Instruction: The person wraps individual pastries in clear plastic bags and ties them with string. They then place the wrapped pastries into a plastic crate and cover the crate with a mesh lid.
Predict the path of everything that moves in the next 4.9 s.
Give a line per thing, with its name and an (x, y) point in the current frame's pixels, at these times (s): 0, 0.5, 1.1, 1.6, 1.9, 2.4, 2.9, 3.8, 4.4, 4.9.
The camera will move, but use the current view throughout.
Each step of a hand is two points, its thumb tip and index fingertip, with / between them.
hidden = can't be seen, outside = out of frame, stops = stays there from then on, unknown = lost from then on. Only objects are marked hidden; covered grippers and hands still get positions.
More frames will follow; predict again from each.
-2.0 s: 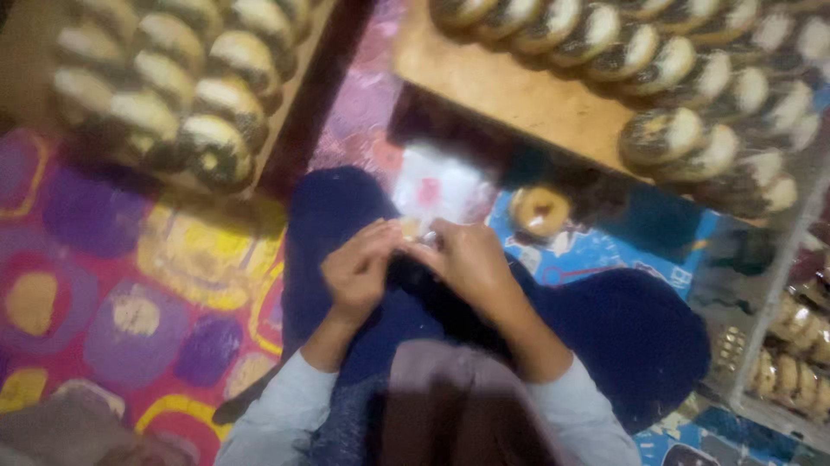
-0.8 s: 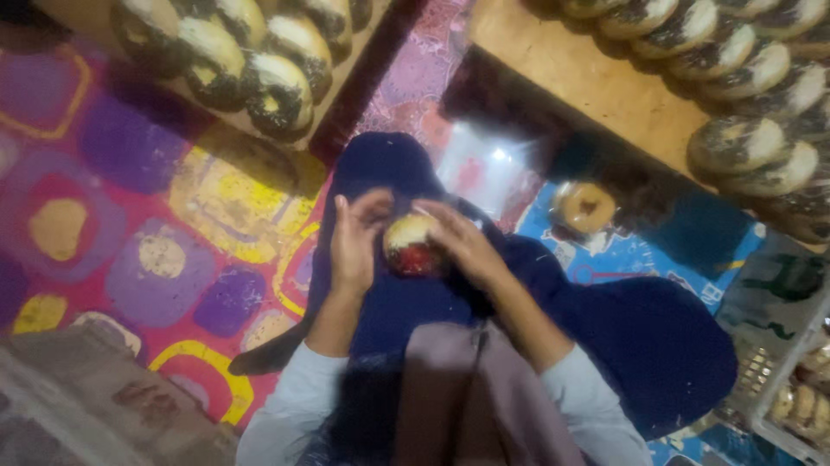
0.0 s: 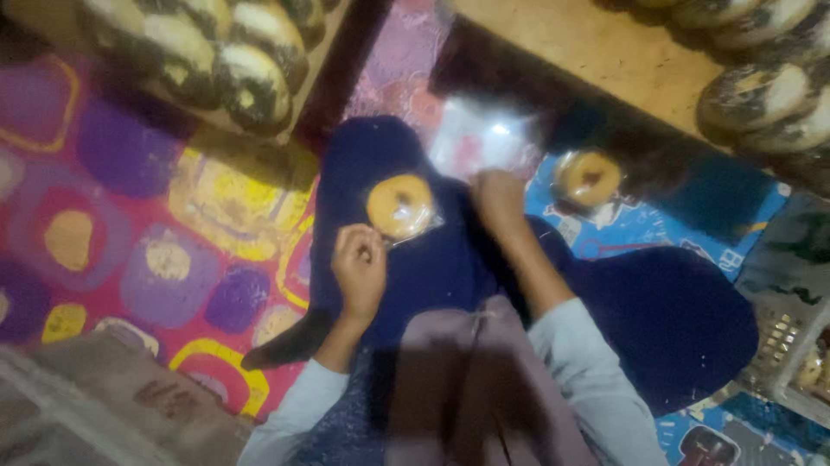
wrapped chocolate and cheese donut: (399, 207) (603, 168) (607, 178) outside outside outside outside stops
wrapped chocolate and cheese donut: (589, 179) (616, 173) (646, 167) outside outside hidden hidden outside stops
clear plastic bag with red logo: hidden hidden hidden hidden hidden (496, 132) (506, 127) (492, 104) (591, 121) (729, 144)
left hand: (376, 233)/(375, 245) (570, 163)/(556, 155) (629, 195)/(622, 154) (803, 310)/outside (574, 175)/(584, 158) (490, 136)/(494, 110) (505, 127)/(511, 112) (517, 94)/(517, 88) (602, 133)/(606, 80) (691, 173)/(703, 152)
right hand: (468, 175)/(479, 185) (633, 162)/(617, 169) (624, 183)/(633, 168) outside outside outside outside outside (610, 121)/(609, 112) (693, 168)/(731, 124)

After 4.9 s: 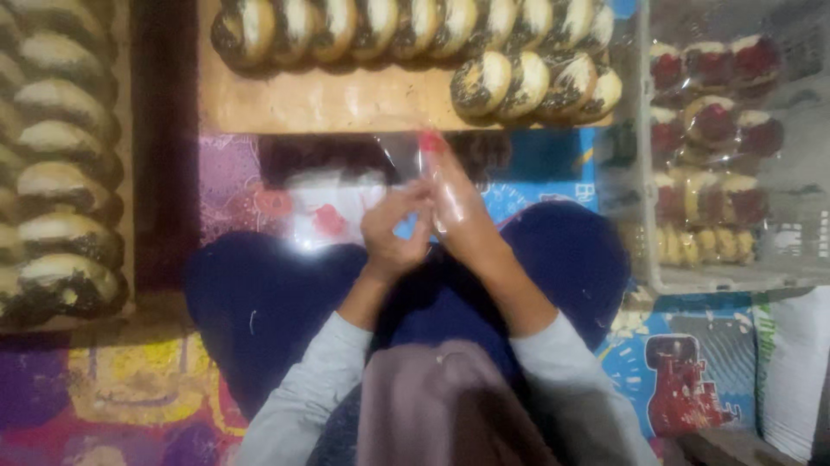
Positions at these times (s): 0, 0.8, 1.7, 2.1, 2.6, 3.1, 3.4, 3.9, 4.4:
chocolate and cheese donut: (481, 85) (472, 125) (347, 187) (230, 359) (210, 357) (231, 353) (192, 331) (420, 247) outside
clear plastic bag with red logo: (425, 168) (368, 107) (285, 195) (180, 371) (141, 388) (190, 368) (161, 342) (423, 241) outside
left hand: (418, 200)/(410, 184) (336, 113)/(360, 101) (388, 248)/(375, 217) (221, 328)/(226, 314) (210, 340)/(214, 327) (193, 342)/(226, 320) (203, 353)/(213, 359) (364, 251)/(360, 245) (321, 213)/(320, 198)
right hand: (420, 195)/(415, 156) (464, 161)/(496, 95) (369, 210)/(368, 159) (244, 342)/(249, 330) (282, 263)/(277, 253) (261, 309)/(254, 310) (260, 301)/(273, 307) (421, 260)/(405, 219) (821, 130)/(820, 119)

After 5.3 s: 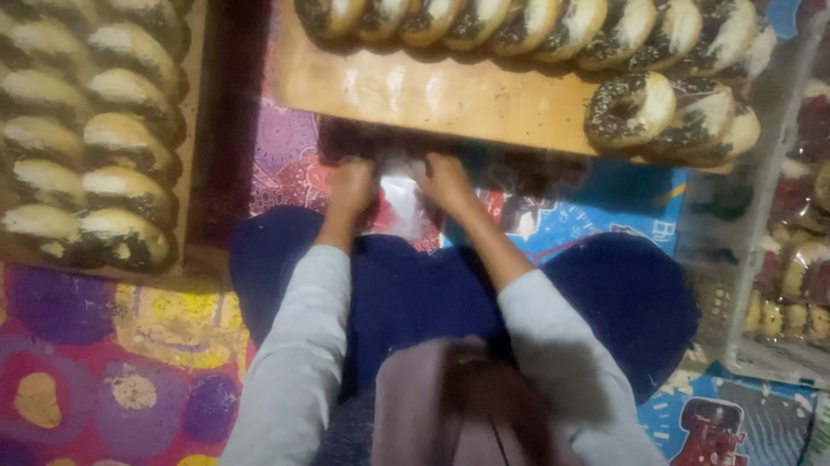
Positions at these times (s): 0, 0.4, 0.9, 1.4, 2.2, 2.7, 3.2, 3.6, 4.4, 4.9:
chocolate and cheese donut: (629, 110) (629, 110) (629, 110) (629, 110) (507, 144) (328, 301) (321, 300) (316, 299) (389, 237) (497, 214)
clear plastic bag with red logo: (396, 192) (402, 194) (478, 182) (485, 131) (501, 133) (331, 293) (323, 295) (316, 297) (388, 237) (497, 214)
left hand: (372, 179)/(370, 174) (393, 169)/(390, 167) (465, 210)/(458, 195) (462, 101)/(482, 100) (513, 193)/(486, 141) (294, 309)/(300, 300) (287, 309)/(289, 293) (284, 323)/(274, 305) (356, 258)/(353, 252) (385, 189)/(386, 186)
right hand: (414, 167)/(428, 168) (414, 171)/(412, 165) (454, 200)/(461, 156) (620, 160)/(683, 79) (493, 186)/(542, 136) (338, 312)/(339, 292) (296, 296)/(272, 270) (332, 312)/(324, 277) (408, 226)/(413, 226) (435, 173)/(442, 171)

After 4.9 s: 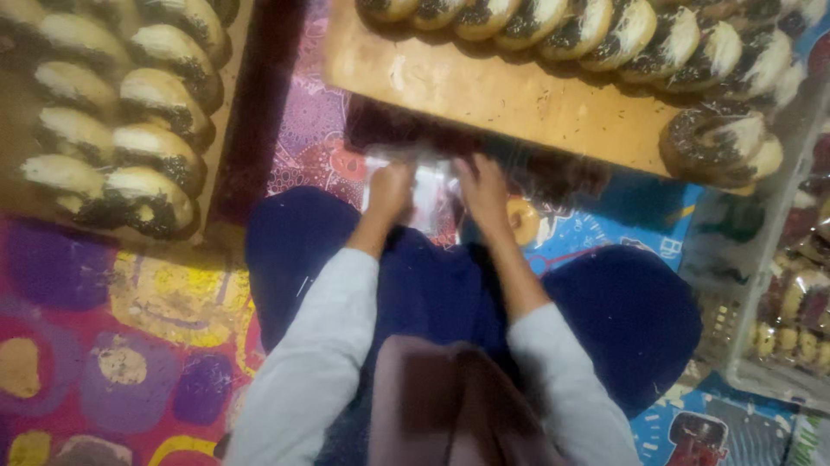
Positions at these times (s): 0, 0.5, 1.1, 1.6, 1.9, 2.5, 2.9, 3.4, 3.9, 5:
chocolate and cheese donut: (711, 145) (711, 145) (711, 145) (644, 182) (540, 160) (438, 129) (418, 153) (361, 249) (296, 290) (305, 243)
clear plastic bag with red logo: (428, 192) (503, 185) (548, 129) (533, 111) (508, 125) (419, 119) (404, 142) (366, 242) (303, 281) (307, 242)
left hand: (407, 178)/(408, 176) (486, 173)/(485, 157) (533, 93)/(541, 94) (492, 90)/(530, 74) (471, 113)/(532, 88) (424, 152)/(442, 130) (409, 182)/(418, 160) (349, 265)/(354, 254) (278, 262)/(280, 250) (267, 268)/(275, 278)
right hand: (464, 167)/(469, 165) (505, 189)/(501, 166) (690, 168)/(778, 92) (633, 221)/(676, 161) (519, 195)/(576, 148) (434, 165)/(468, 118) (408, 187)/(438, 138) (374, 256)/(375, 237) (296, 286)/(274, 272) (337, 239)/(349, 249)

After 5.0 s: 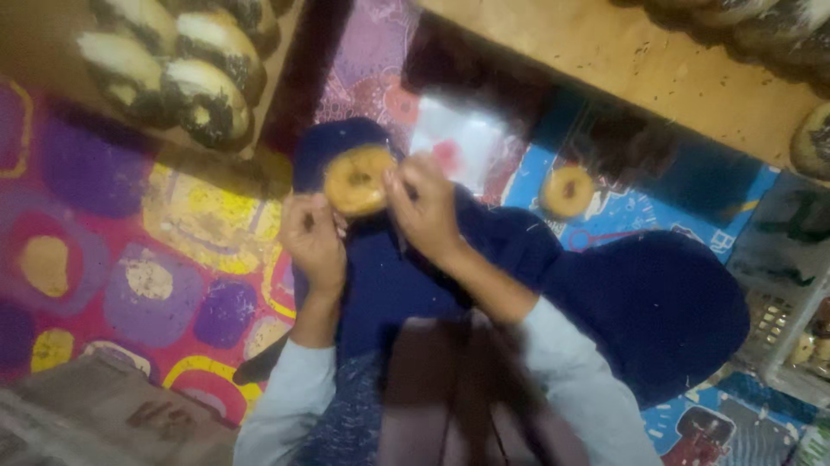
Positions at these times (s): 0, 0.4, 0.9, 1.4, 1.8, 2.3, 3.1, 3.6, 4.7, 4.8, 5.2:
chocolate and cheese donut: (361, 180) (526, 157) (572, 192) stops
chocolate and cheese donut: (813, 140) (813, 140) (813, 140) (813, 140) (813, 140) (829, 149) (685, 107) (391, 232) (397, 236) (401, 214) (395, 211)
clear plastic bag with red logo: (361, 180) (526, 157) (572, 192) stops
clear plastic bag with red logo: hidden hidden (457, 142) (584, 108) (767, 133) (752, 83) (733, 96) (408, 226) (397, 241) (401, 219) (396, 216)
left hand: (322, 200)/(327, 211) (465, 146)/(465, 129) (457, 113)/(455, 109) (575, 70)/(575, 33) (760, 91)/(769, 51) (736, 17)/(780, 36) (692, 214)/(726, 134) (366, 205)/(389, 202) (353, 201)/(375, 203) (349, 207)/(362, 212) (347, 203)/(377, 195)
right hand: (398, 179)/(407, 192) (536, 151)/(536, 147) (519, 106)/(544, 96) (614, 129)/(636, 95) (722, 165)/(759, 130) (815, 183)/outside (696, 146)/(766, 99) (405, 241)/(404, 236) (428, 192)/(409, 192) (434, 185)/(422, 190) (437, 169)/(433, 190)

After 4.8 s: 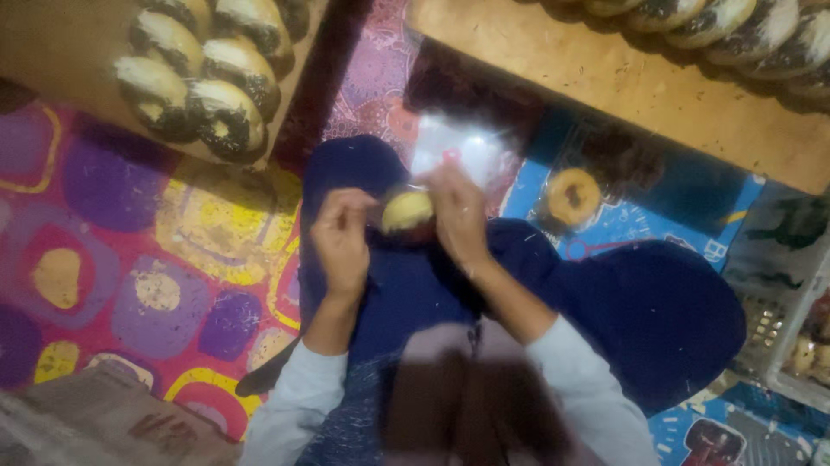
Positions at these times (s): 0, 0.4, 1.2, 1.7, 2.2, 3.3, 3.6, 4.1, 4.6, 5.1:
chocolate and cheese donut: hidden hidden hidden hidden hidden (683, 177) (785, 215) outside outside outside
chocolate and cheese donut: (573, 195) (573, 195) (573, 195) hidden hidden (666, 181) (761, 221) (826, 248) outside outside
chocolate and cheese donut: (407, 214) (402, 210) (381, 217) (583, 194) (563, 183) (651, 185) (746, 229) (817, 272) outside outside
clear plastic bag with red logo: (407, 214) (402, 210) (386, 220) (586, 194) (566, 183) (662, 187) (760, 231) (825, 274) outside outside
left hand: (358, 201)/(370, 208) (356, 193)/(384, 190) (358, 237)/(358, 248) (536, 180)/(525, 173) (577, 172)/(562, 167) (662, 209)/(655, 149) (767, 246)/(756, 170) (817, 291)/outside (812, 339)/outside (717, 290)/(757, 270)
right hand: (439, 180)/(427, 187) (441, 165)/(437, 186) (440, 206)/(449, 207) (595, 185)/(581, 191) (602, 210)/(602, 207) (721, 199)/(737, 185) outside outside/(824, 304) outside outside

